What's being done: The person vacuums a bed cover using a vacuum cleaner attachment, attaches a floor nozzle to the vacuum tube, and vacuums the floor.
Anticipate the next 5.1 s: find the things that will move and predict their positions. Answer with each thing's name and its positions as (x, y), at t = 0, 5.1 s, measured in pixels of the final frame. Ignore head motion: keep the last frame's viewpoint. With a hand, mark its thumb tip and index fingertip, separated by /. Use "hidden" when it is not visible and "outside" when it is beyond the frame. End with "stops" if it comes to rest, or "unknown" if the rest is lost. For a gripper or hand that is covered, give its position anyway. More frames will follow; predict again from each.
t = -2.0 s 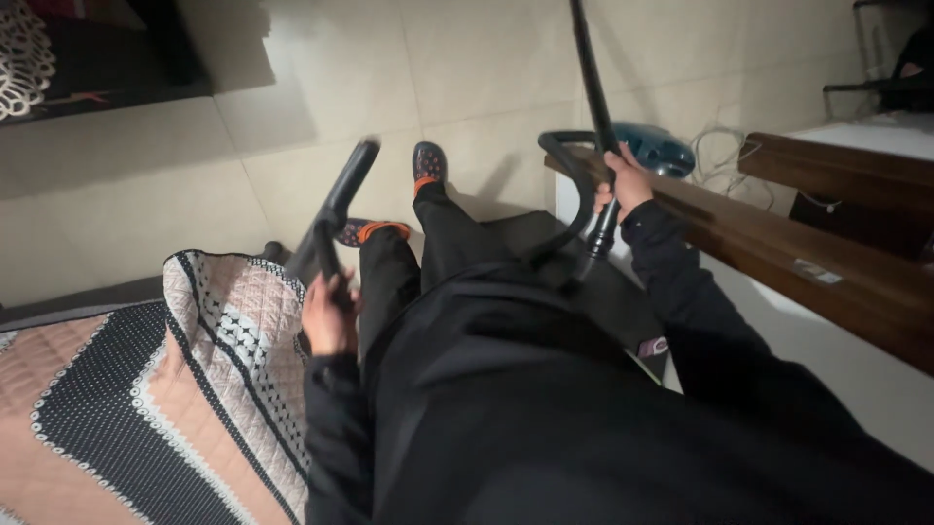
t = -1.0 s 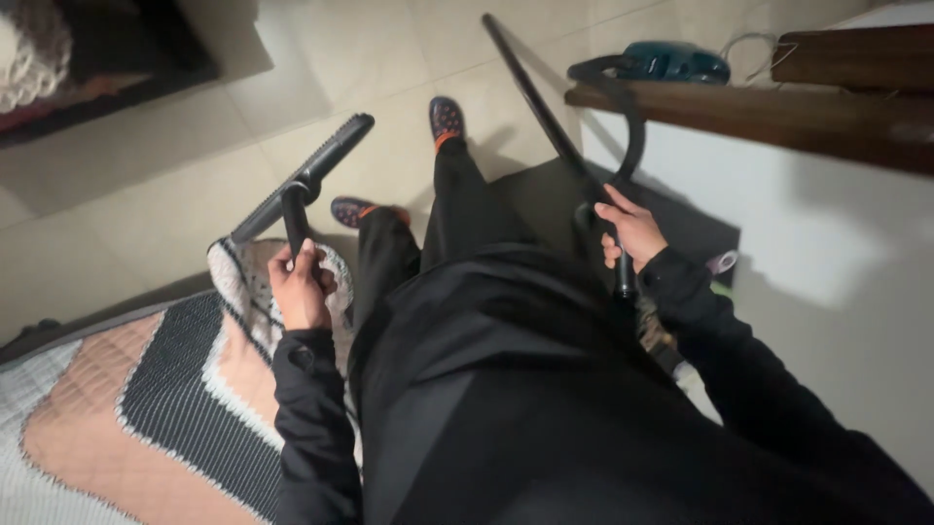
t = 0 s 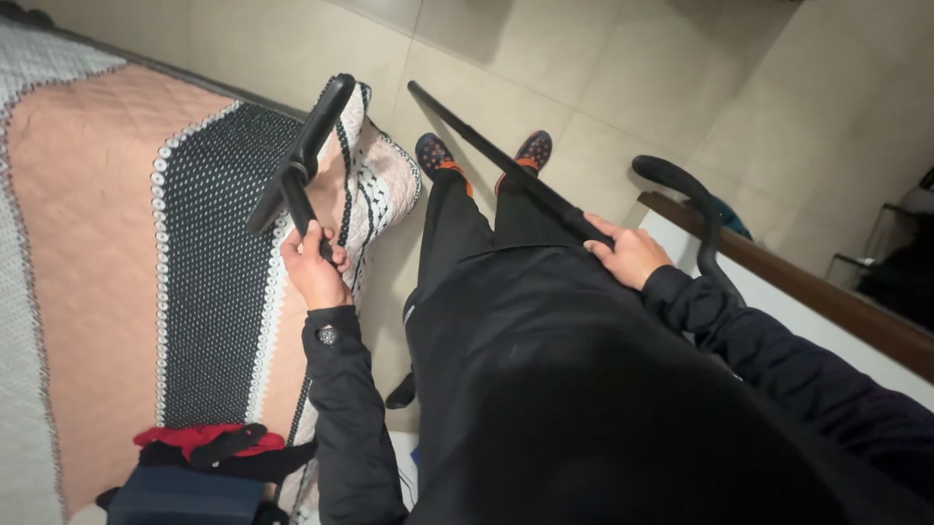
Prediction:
black vacuum floor nozzle: (299, 160) outside
black vacuum tube with hose: (511, 168) (478, 26)
left hand: (314, 222)/(307, 225) outside

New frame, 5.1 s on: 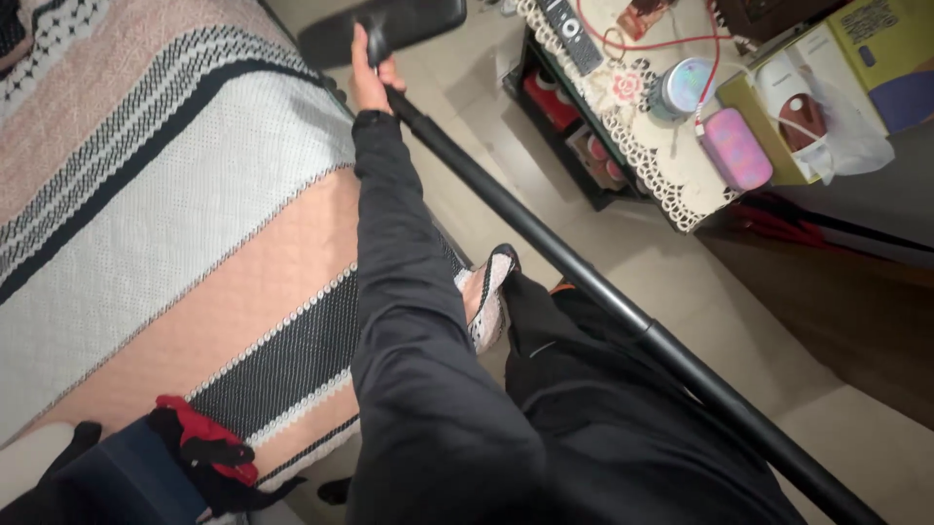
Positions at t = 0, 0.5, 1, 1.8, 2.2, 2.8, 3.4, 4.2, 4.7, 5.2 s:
black vacuum floor nozzle: (382, 26) (327, 22) (415, 69) (459, 123) (447, 89) (310, 17) outside outside outside outside
black vacuum tube with hose: (642, 324) (613, 319) (615, 294) (553, 252) (536, 215) (424, 136) (316, 23) outside outside outside
left hand: (354, 28)/(383, 57) (320, 27)/(332, 24) (458, 129)/(461, 119) (587, 279)/(584, 270) (569, 243)/(571, 241) (476, 183)/(474, 171) (374, 67)/(366, 59) outside outside outside

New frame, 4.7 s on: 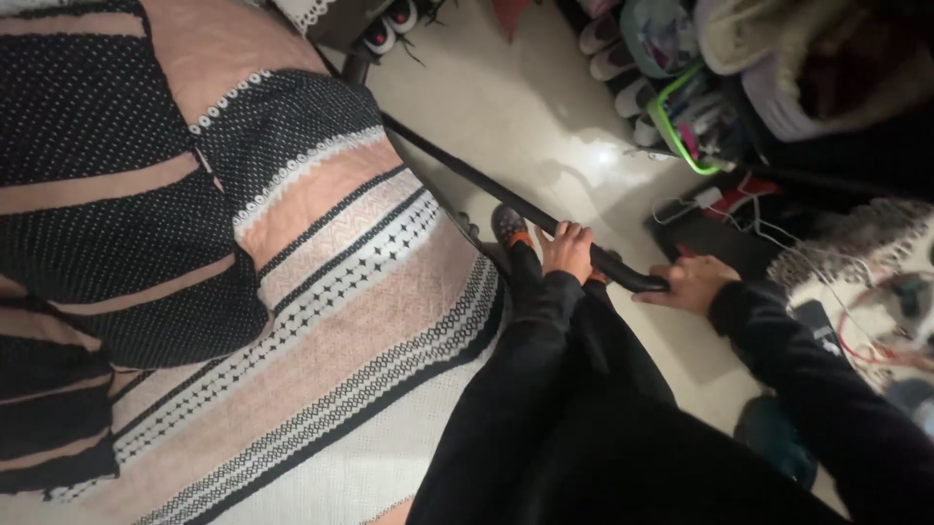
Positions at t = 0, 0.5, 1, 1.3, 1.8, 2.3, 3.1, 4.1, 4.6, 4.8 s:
black vacuum floor nozzle: (355, 73) (347, 59) (350, 63) (374, 77) (431, 83) (486, 32) (584, 59) (609, 108) (621, 201) (628, 269)
black vacuum tube with hose: (508, 198) (482, 153) (498, 198) (512, 232) (541, 243) (579, 226) (622, 257) (647, 308) (703, 348) (743, 418)
left hand: (590, 257)/(590, 240) (536, 185)/(536, 180) (552, 251)/(553, 233) (574, 293)/(577, 274) (592, 328)/(596, 313) (609, 299)/(616, 289) (644, 366)/(647, 357) (666, 392)/(666, 382) (726, 403)/(737, 391) (779, 474)/(787, 466)
right hand: (640, 309)/(659, 287) (560, 222)/(583, 217) (590, 287)/(613, 284) (616, 343)/(644, 341) (637, 395)/(666, 398) (641, 369)/(667, 379) (664, 445)/(671, 448) (699, 471)/(708, 489) (798, 498)/(813, 510) outside

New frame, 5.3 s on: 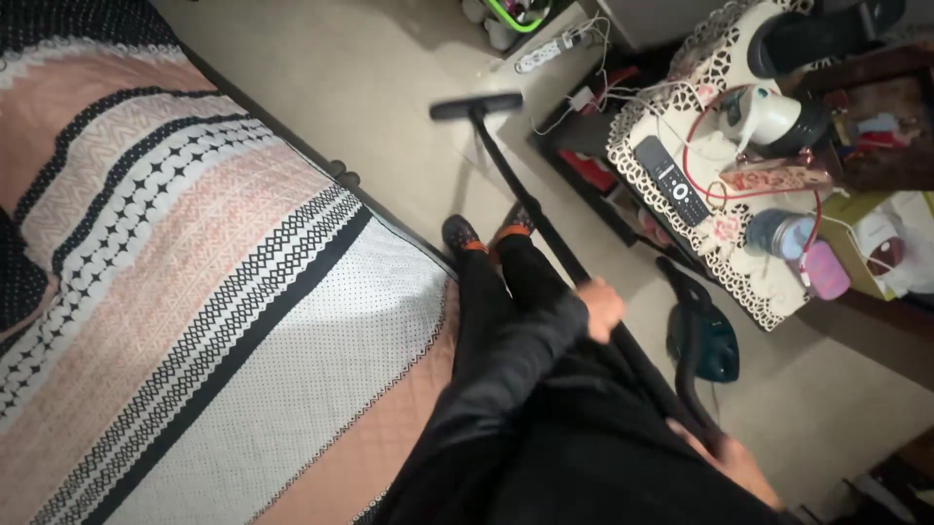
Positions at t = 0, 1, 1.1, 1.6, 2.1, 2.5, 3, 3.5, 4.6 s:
black vacuum floor nozzle: (476, 106) (499, 80) (508, 73) (539, 78) (529, 101) (494, 115) (308, 85) (219, 86) (490, 219)
black vacuum tube with hose: (576, 274) (568, 256) (573, 248) (594, 257) (616, 270) (574, 287) (427, 213) (371, 182) (607, 304)
left hand: (598, 330)/(603, 322) (582, 311)/(589, 302) (586, 319)/(591, 309) (599, 308)/(607, 299) (629, 311)/(636, 301) (589, 332)/(594, 321) (464, 254)/(466, 239) (411, 208)/(413, 195) (632, 325)/(636, 312)
right hand: (676, 427)/(683, 435) (629, 416)/(653, 447) (633, 422)/(654, 449) (643, 433)/(638, 419) (706, 404)/(724, 457) (663, 438)/(667, 470) (508, 333)/(546, 342) (466, 274)/(500, 269) (742, 415)/(750, 404)

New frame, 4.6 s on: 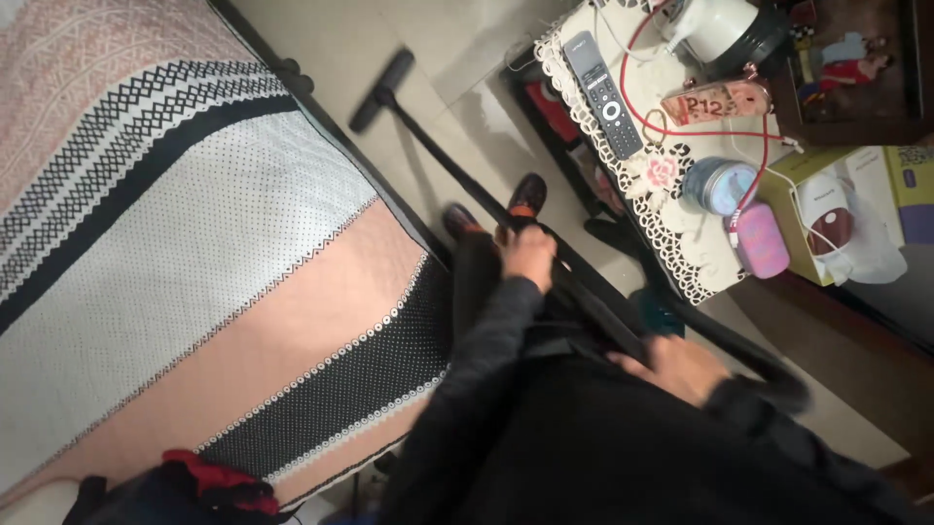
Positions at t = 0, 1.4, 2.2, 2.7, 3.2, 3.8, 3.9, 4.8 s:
black vacuum floor nozzle: (381, 90) (453, 228) (573, 368) (478, 471) (408, 506) (363, 506) (352, 519) (374, 494)
black vacuum tube with hose: (508, 223) (531, 306) (693, 428) (585, 473) (506, 484) (463, 461) (436, 464) (391, 501)
left hand: (539, 260)/(546, 247) (542, 319)/(544, 305) (730, 451)/(730, 434) (619, 456)/(621, 449) (538, 467)/(532, 460) (492, 446)/(489, 439) (458, 444)/(454, 437) (406, 471)/(405, 471)
right hand: (612, 356)/(632, 353) (619, 426)/(647, 420) outside outside outside (546, 494)/(562, 474) (507, 488)/(522, 467) outside/(469, 517)

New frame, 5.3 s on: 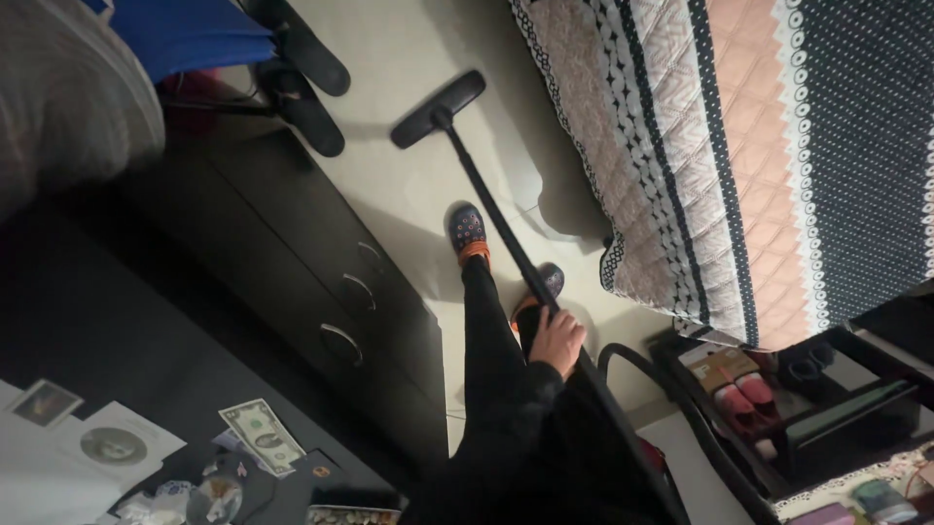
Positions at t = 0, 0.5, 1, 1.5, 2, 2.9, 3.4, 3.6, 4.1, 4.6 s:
black vacuum floor nozzle: (439, 109) (347, 106) (484, 158) (526, 150) (559, 269) (492, 347) (506, 398) (521, 419) (551, 437) (551, 448)
black vacuum tube with hose: (546, 299) (475, 258) (582, 327) (595, 295) (612, 425) (553, 480) (537, 471) (558, 515) (535, 520) outside
left hand: (580, 335)/(579, 330) (508, 287)/(507, 284) (609, 357)/(608, 351) (607, 316)/(606, 314) (636, 480)/(640, 466) (575, 519)/(576, 513) (534, 444)/(532, 434) (565, 515)/(562, 507) (535, 519)/(534, 515) outside

